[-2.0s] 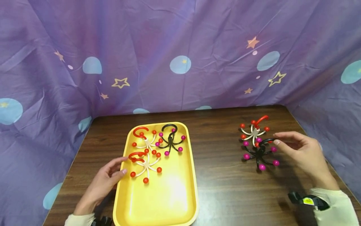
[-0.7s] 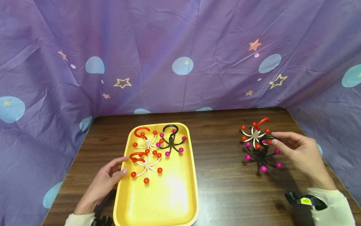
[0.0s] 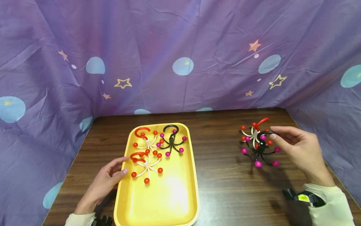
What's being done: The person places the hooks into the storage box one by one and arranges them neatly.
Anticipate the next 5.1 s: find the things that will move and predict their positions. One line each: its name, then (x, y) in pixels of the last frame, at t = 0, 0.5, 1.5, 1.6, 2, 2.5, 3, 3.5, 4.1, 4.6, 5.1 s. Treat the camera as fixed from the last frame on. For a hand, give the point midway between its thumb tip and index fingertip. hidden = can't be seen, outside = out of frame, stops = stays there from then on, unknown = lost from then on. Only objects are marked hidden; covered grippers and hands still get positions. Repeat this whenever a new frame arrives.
black multi-arm hook with magenta balls: (260, 149) (254, 144) (226, 143) (224, 143) (213, 145) (198, 148) (183, 154) (174, 159) (174, 162) stops
right hand: (273, 132) (267, 127) (236, 125) (233, 125) (219, 128) (202, 132) (186, 138) (175, 144) (175, 149) (177, 149) (180, 147)

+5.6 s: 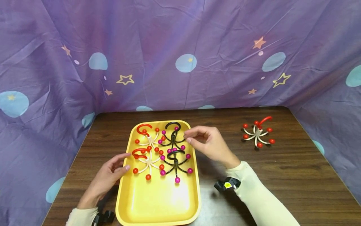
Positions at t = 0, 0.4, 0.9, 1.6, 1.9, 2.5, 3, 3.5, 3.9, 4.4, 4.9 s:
white multi-arm hook with red handle and red balls: (258, 132) (258, 132) (258, 132) (258, 132) (258, 132) (258, 132) (258, 132) (262, 132) (263, 136) (265, 136) (266, 134)
right hand: (191, 137) (196, 134) (209, 126) (230, 119) (240, 116) (262, 111) (273, 112) (270, 117) (268, 120) (268, 120) (270, 117)

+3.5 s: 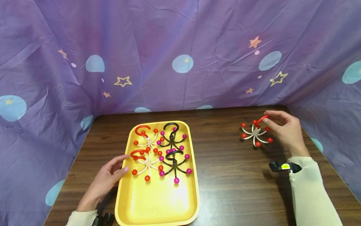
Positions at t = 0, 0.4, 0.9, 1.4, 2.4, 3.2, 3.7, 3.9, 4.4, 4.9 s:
white multi-arm hook with red handle and red balls: (256, 131) (257, 134) (259, 135) (259, 133) (246, 130) (233, 135) (220, 147) (213, 153) (203, 166) (189, 177)
right hand: (267, 116) (266, 119) (266, 119) (268, 116) (257, 113) (246, 116) (234, 126) (228, 131) (215, 145) (195, 160)

